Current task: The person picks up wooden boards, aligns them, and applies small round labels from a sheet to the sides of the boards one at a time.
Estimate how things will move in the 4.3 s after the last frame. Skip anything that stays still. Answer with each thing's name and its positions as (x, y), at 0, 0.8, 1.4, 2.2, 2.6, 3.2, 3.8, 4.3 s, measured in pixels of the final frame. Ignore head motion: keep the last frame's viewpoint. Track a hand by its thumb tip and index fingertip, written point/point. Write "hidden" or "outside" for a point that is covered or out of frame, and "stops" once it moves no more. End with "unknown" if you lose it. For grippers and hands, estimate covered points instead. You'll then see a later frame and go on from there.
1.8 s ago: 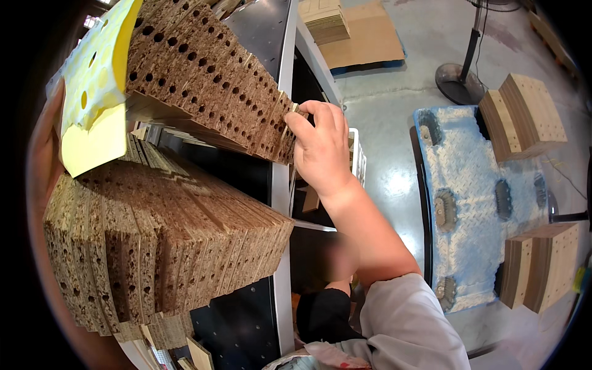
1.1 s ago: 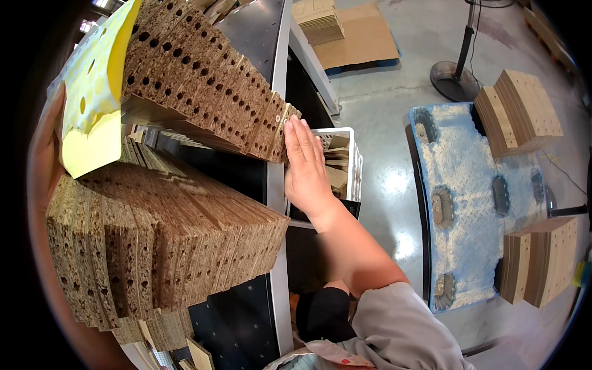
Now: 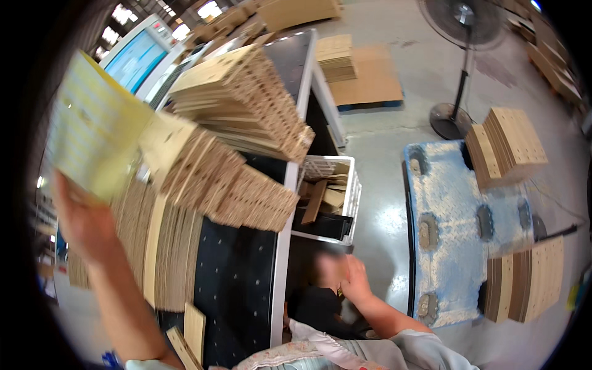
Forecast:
yellow sheet of round labels: (97, 128) (265, 346) (264, 349) (267, 345) (258, 332) (183, 54) (199, 77) (195, 76)
left hand: (72, 183)/(83, 156) (258, 348)/(259, 348) (252, 346)/(259, 347) (249, 337)/(263, 335) (232, 327)/(245, 322) (126, 65)/(145, 56) (174, 68)/(183, 71) (171, 68)/(179, 69)
right hand: (343, 272)/(342, 255) (282, 337)/(265, 336) (276, 333)/(260, 332) (275, 322)/(266, 322) (285, 305)/(284, 299) (316, 212)/(316, 210) (298, 133)/(299, 132) (297, 131)/(298, 130)

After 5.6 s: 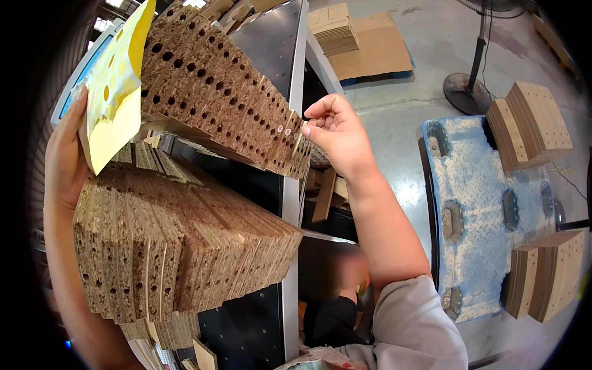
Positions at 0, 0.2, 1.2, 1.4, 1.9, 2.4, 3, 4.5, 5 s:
yellow sheet of round labels: (114, 91) (110, 89) (106, 95) (105, 94) (106, 95) (109, 94) (135, 90) outside outside
left hand: (80, 99)/(94, 87) (80, 98)/(96, 85) (75, 105)/(86, 89) (74, 106)/(86, 90) (76, 105)/(89, 90) (77, 102)/(91, 87) (93, 90)/(114, 86) outside outside
right hand: (304, 128)/(312, 115) (298, 133)/(304, 121) (303, 135)/(317, 130) (300, 156)/(298, 136) (305, 167)/(294, 132) (295, 166)/(285, 128) (324, 204)/(317, 163) outside outside

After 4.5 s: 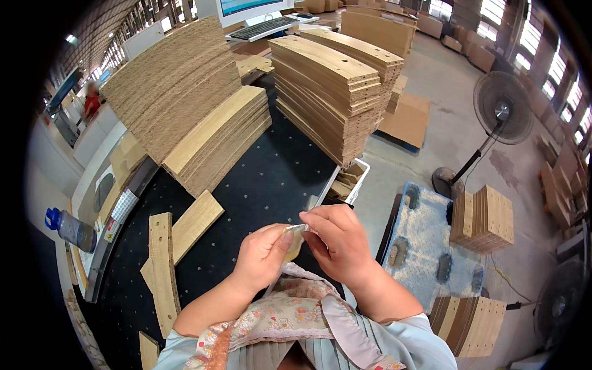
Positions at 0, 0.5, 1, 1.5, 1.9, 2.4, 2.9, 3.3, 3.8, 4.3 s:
yellow sheet of round labels: (293, 242) (293, 251) (285, 252) (286, 258) (287, 259) (285, 258) (288, 260) (290, 258) stops
left hand: (291, 234)/(297, 233) (295, 240)/(297, 234) (287, 239)/(289, 229) (286, 240)/(294, 228) (285, 236)/(293, 227) (283, 237)/(291, 229) (285, 244)/(293, 235) stops
right hand: (312, 236)/(307, 217) (300, 232)/(295, 218) (293, 233)/(286, 220) (290, 240)/(281, 222) (289, 241)/(283, 225) (288, 244)/(285, 231) (290, 244)/(287, 233) (297, 239)/(295, 232) (301, 237)/(297, 227) (299, 236)/(294, 227)

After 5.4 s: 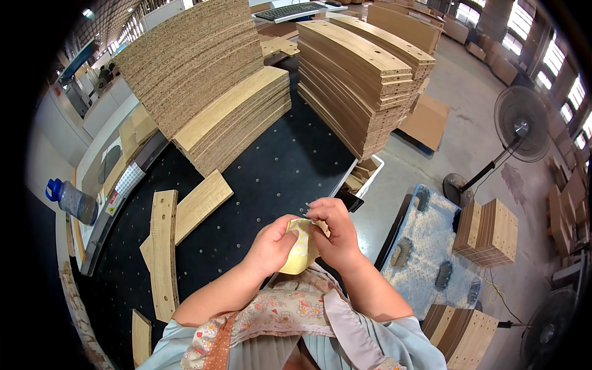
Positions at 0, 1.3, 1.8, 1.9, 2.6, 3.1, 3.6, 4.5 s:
yellow sheet of round labels: (300, 247) (344, 85) (376, 52) (372, 53) (373, 44) (371, 40) (369, 39) (365, 37)
left hand: (295, 233)/(305, 226) (355, 50)/(359, 58) (394, 34)/(400, 41) (393, 42)/(396, 50) (389, 37)/(386, 43) (387, 35)/(383, 40) (385, 34)/(381, 38) (381, 33)/(377, 38)
right hand: (317, 229)/(311, 216) (372, 196)/(374, 193) (400, 159)/(400, 158) (405, 138)/(404, 137) (402, 108)/(402, 108) (401, 109)/(400, 110) (402, 110)/(402, 111) (406, 110)/(408, 109)

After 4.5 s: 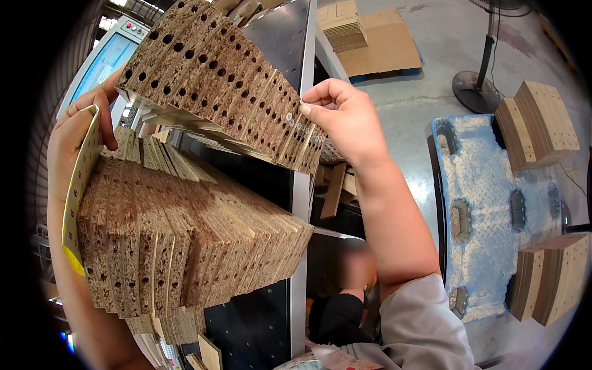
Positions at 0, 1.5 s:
left hand: (95, 118)/(95, 141) (93, 112)/(101, 129)
right hand: (303, 109)/(307, 103) (285, 108)/(292, 95)

